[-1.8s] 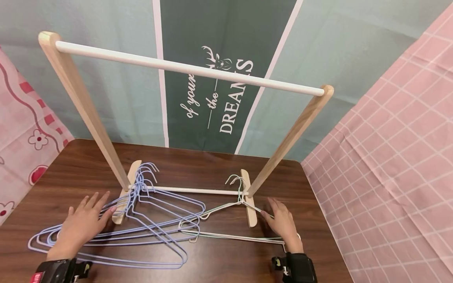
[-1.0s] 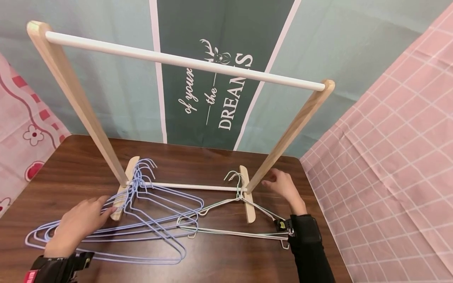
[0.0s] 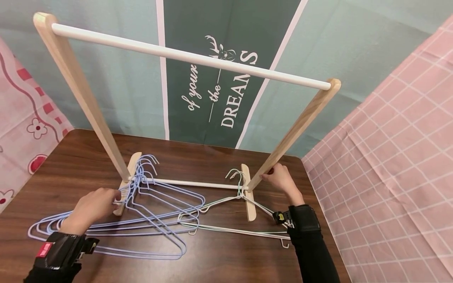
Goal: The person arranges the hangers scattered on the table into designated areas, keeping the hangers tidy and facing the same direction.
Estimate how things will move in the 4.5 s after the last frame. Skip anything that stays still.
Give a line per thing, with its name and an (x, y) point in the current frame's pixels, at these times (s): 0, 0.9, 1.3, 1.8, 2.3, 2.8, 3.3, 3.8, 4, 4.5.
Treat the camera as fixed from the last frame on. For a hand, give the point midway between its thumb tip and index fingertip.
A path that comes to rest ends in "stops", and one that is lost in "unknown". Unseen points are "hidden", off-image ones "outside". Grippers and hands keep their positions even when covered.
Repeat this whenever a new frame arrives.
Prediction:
blue wire hanger: (118, 229) (118, 227) (118, 227) (118, 228) (114, 227) (109, 227) (107, 225) (105, 222) (104, 220) (104, 212)
left hand: (118, 206) (121, 207) (121, 205) (121, 206) (117, 209) (116, 208) (115, 206) (114, 205) (114, 205) (114, 198)

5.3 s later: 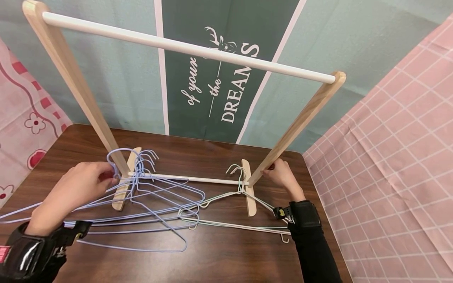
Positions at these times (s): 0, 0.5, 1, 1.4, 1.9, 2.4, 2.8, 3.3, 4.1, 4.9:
blue wire hanger: (106, 197) (114, 188) (121, 184) (127, 181) (133, 179) (137, 176) (143, 168) (157, 149) (177, 123) (186, 116)
left hand: (115, 182) (114, 178) (125, 175) (131, 170) (136, 168) (141, 165) (148, 155) (165, 135) (188, 109) (195, 103)

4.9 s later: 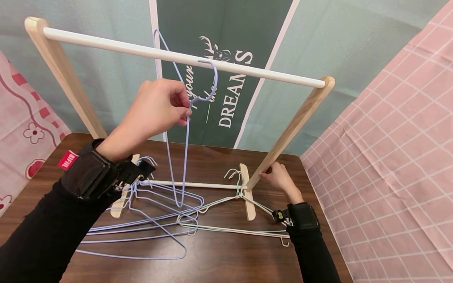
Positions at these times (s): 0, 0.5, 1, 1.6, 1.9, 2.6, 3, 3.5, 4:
blue wire hanger: (178, 123) (181, 127) (190, 131) (197, 136) (202, 138) (209, 149) stops
left hand: (191, 109) (193, 105) (201, 106) (209, 107) (210, 108) (204, 111) (188, 118) (173, 130) (159, 146)

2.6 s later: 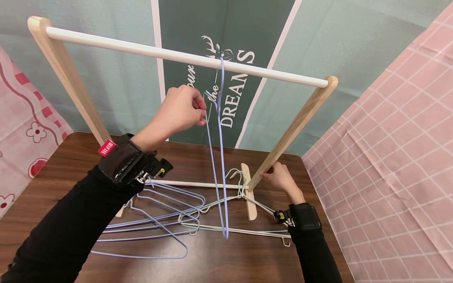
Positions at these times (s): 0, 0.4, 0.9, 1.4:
left hand: (206, 111) (190, 118) (175, 129) (161, 145)

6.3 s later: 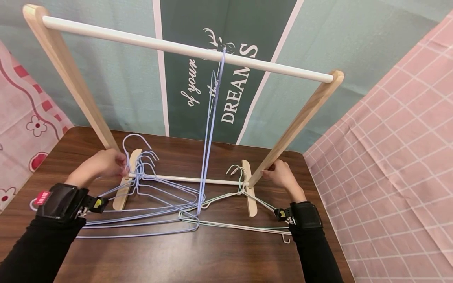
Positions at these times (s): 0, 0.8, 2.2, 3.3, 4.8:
blue wire hanger: hidden (125, 176) (135, 172) (137, 163) (160, 143)

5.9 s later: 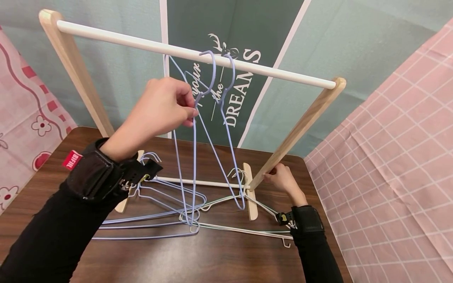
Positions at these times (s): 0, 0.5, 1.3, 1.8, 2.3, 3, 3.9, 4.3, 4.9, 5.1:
blue wire hanger: (185, 136) (191, 135) (196, 135) (202, 139) (206, 142) (208, 145) (209, 147) stops
left hand: (198, 111) (203, 107) (207, 108) (210, 108) (213, 109) (214, 111) (215, 111) (214, 112) (206, 115) (201, 118)

